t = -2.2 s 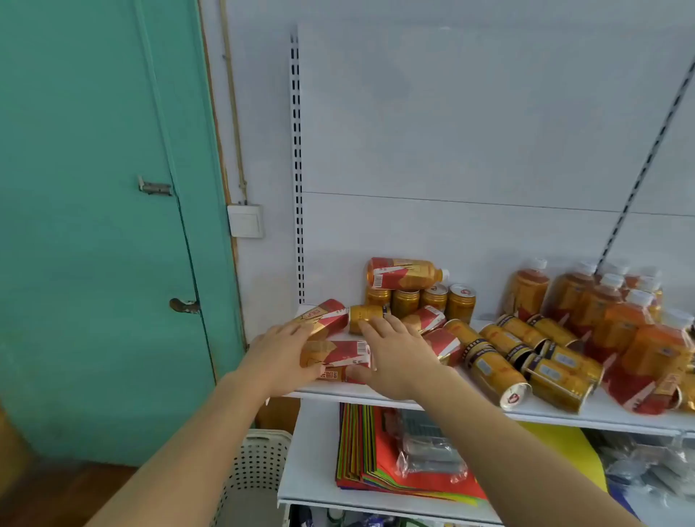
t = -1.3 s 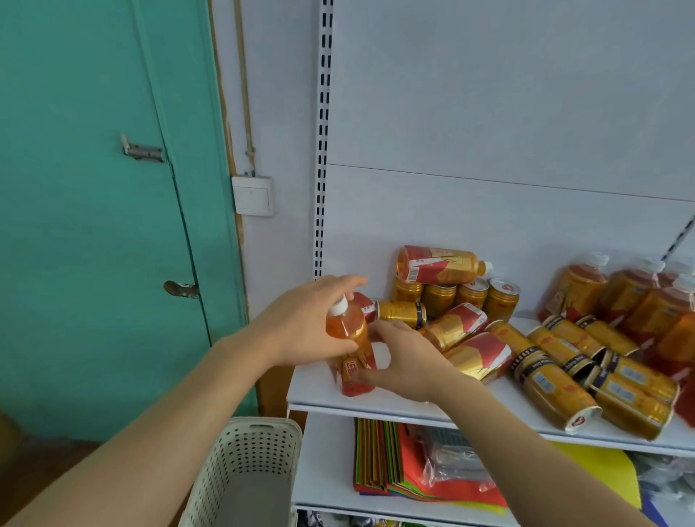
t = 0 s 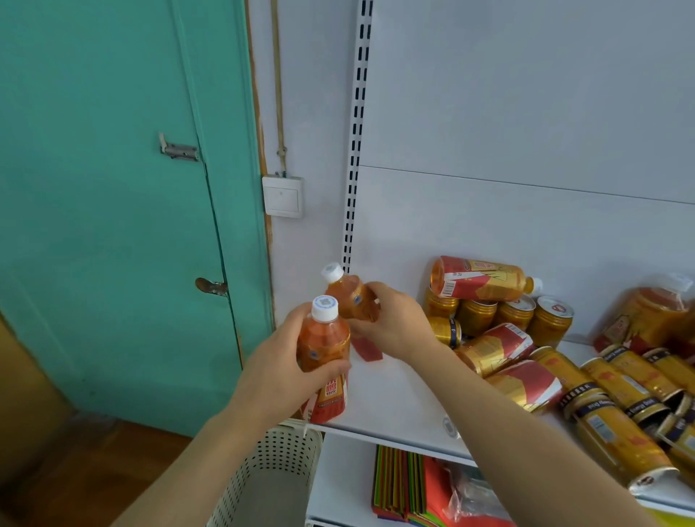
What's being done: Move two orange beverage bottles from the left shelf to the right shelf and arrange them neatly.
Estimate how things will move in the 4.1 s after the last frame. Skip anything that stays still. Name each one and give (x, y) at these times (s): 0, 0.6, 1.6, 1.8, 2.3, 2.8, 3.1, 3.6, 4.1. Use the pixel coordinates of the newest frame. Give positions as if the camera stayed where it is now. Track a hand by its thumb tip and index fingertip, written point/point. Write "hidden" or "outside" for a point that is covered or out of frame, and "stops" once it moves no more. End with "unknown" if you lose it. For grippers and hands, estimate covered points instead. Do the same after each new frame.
orange beverage bottle: (324, 361) (341, 341) (530, 405) outside outside outside outside outside outside
orange beverage bottle: (353, 308) (387, 339) (642, 457) outside hidden outside outside outside outside
left hand: (351, 365)/(326, 308) (363, 345)/(329, 306) (548, 415)/(525, 329) outside outside outside outside outside outside
right hand: (344, 323)/(361, 300) (384, 352)/(397, 301) (611, 467)/(665, 378) outside unknown

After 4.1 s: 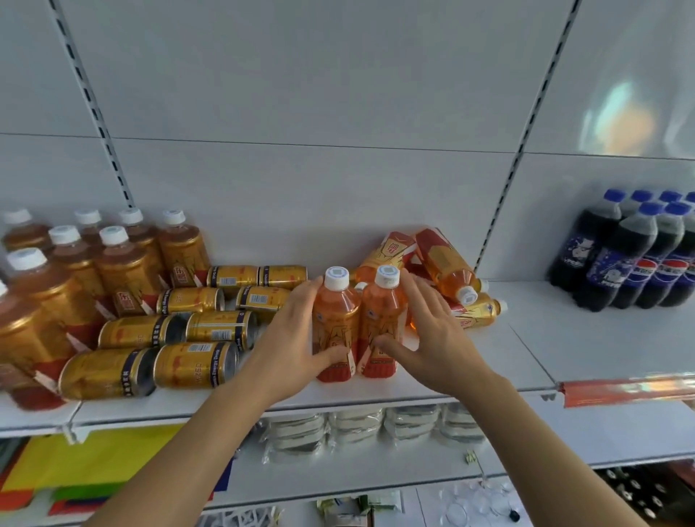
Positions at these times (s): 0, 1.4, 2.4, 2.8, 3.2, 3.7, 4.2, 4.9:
left hand: (349, 348)/(322, 277) outside outside outside outside outside outside outside
right hand: (378, 335)/(403, 271) outside outside outside outside outside outside outside

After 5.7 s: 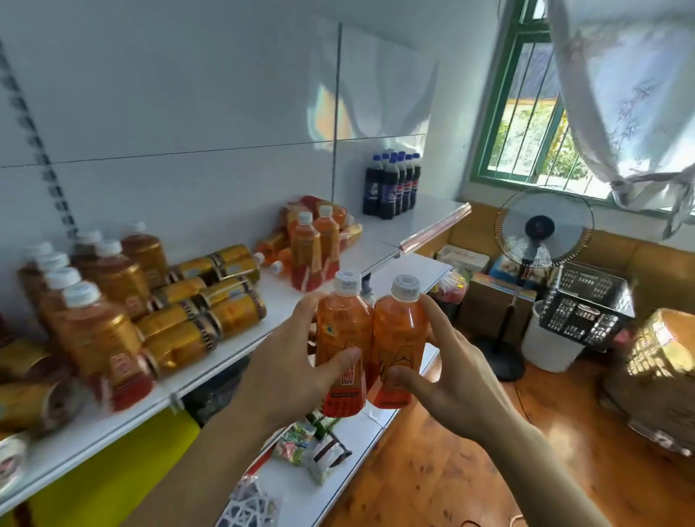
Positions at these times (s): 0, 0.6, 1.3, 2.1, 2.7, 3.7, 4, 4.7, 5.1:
orange beverage bottle: (343, 346) (382, 246) (350, 230) (345, 233) (344, 225) stops
orange beverage bottle: (396, 343) (409, 251) (363, 231) (355, 230) (360, 217) stops
left hand: (363, 354)/(336, 298) (395, 251)/(382, 203) (360, 236)/(338, 200) (351, 236)/(327, 196) (340, 236)/(314, 215) outside outside outside outside
right hand: (390, 373)/(420, 296) (406, 265)/(418, 222) (366, 243)/(363, 206) (358, 239)/(356, 204) (357, 246)/(351, 220) outside outside outside outside/(8, 273)

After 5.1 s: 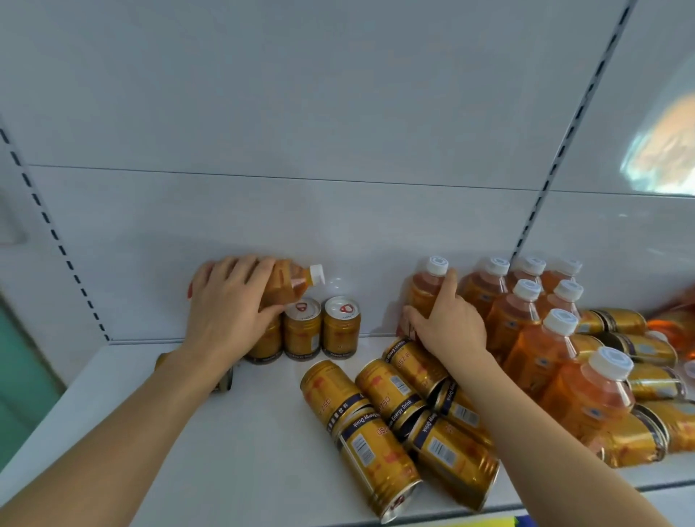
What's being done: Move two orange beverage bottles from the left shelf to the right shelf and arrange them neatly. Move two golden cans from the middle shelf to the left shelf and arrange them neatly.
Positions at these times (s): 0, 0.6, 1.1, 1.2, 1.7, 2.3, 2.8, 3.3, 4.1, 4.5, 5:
orange beverage bottle: (258, 283) (341, 281) (457, 362) (520, 381) outside outside outside outside outside stops
orange beverage bottle: (426, 291) (407, 271) (525, 365) (585, 387) outside outside outside outside outside outside outside
left hand: (280, 310)/(266, 265) (342, 258)/(326, 241) (491, 340)/(463, 296) (561, 366)/(526, 313) outside outside outside outside outside outside outside
right hand: (409, 307)/(454, 273) (401, 280)/(437, 226) (519, 366)/(561, 293) (579, 391)/(631, 319) outside outside outside outside outside outside outside

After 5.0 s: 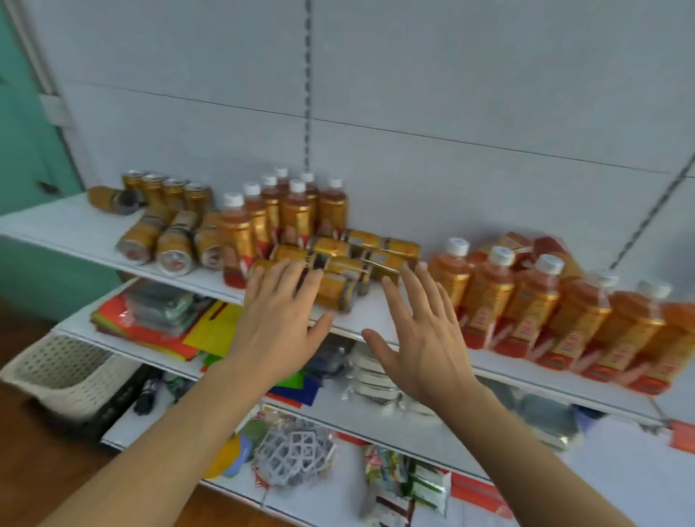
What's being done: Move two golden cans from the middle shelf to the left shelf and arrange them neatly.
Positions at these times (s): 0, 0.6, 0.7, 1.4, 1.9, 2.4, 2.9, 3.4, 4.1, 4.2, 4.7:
golden can: (271, 276) (271, 276) (284, 281) (297, 286) (303, 281) (255, 278) (34, 253) (24, 214) (75, 202) (75, 201) (69, 201)
golden can: (329, 290) (329, 290) (323, 288) (346, 289) (341, 293) (295, 285) (80, 271) (63, 224) (98, 206) stops
left hand: (331, 314)/(315, 277) (290, 294)/(287, 251) (285, 295)/(290, 254) (297, 300)/(313, 257) (319, 296)/(306, 242) (269, 289)/(260, 256) (46, 264)/(42, 227) (39, 224)/(22, 191) (83, 208)/(83, 185) (82, 207)/(86, 185) (83, 203)/(95, 179)
right hand: (368, 329)/(391, 281) (304, 294)/(324, 259) (310, 302)/(326, 270) (331, 308)/(359, 277) (328, 304)/(362, 276) (281, 299)/(312, 271) (61, 290)/(104, 256) (48, 235)/(87, 214) (85, 210)/(118, 200) (88, 210)/(129, 201) (91, 222)/(129, 206)

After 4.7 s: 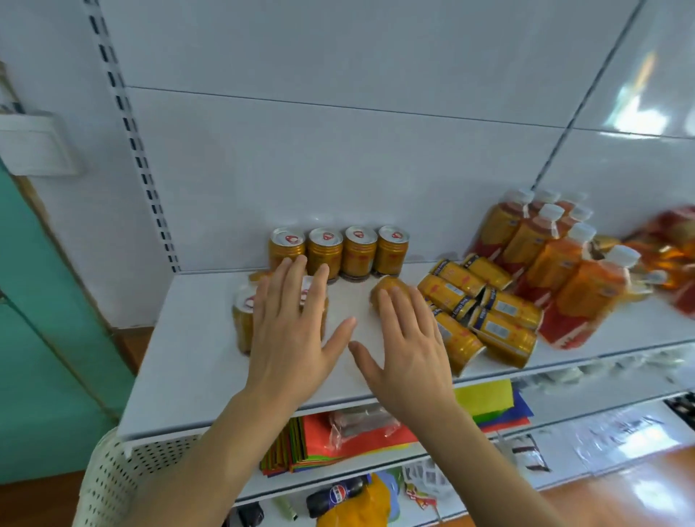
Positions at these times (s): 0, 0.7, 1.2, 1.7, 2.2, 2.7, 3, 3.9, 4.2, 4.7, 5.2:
golden can: (590, 290) (590, 290) (590, 290) (590, 290) (605, 296) (634, 292) (619, 299) outside (648, 505) (363, 433) (262, 352)
golden can: (622, 285) (622, 285) (622, 285) (622, 285) (605, 291) (626, 288) (627, 293) (654, 352) (595, 426) (383, 371) (306, 339)
left hand: (349, 318)/(320, 272) outside/(662, 335) (657, 331)/(631, 281) (580, 319)/(584, 283) (592, 319)/(572, 281) (618, 306)/(599, 263) (614, 309)/(576, 267) (690, 378)/(634, 348) (637, 485)/(559, 453) (380, 423)/(312, 400) (284, 352)/(234, 327)
right hand: (357, 340)/(390, 296) (680, 400)/outside outside (628, 304)/(629, 271) (606, 308)/(605, 277) (625, 305)/(630, 285) (624, 309)/(636, 273) (656, 381)/(649, 323) (600, 472)/(589, 378) (376, 407)/(393, 326) (298, 367)/(319, 306)

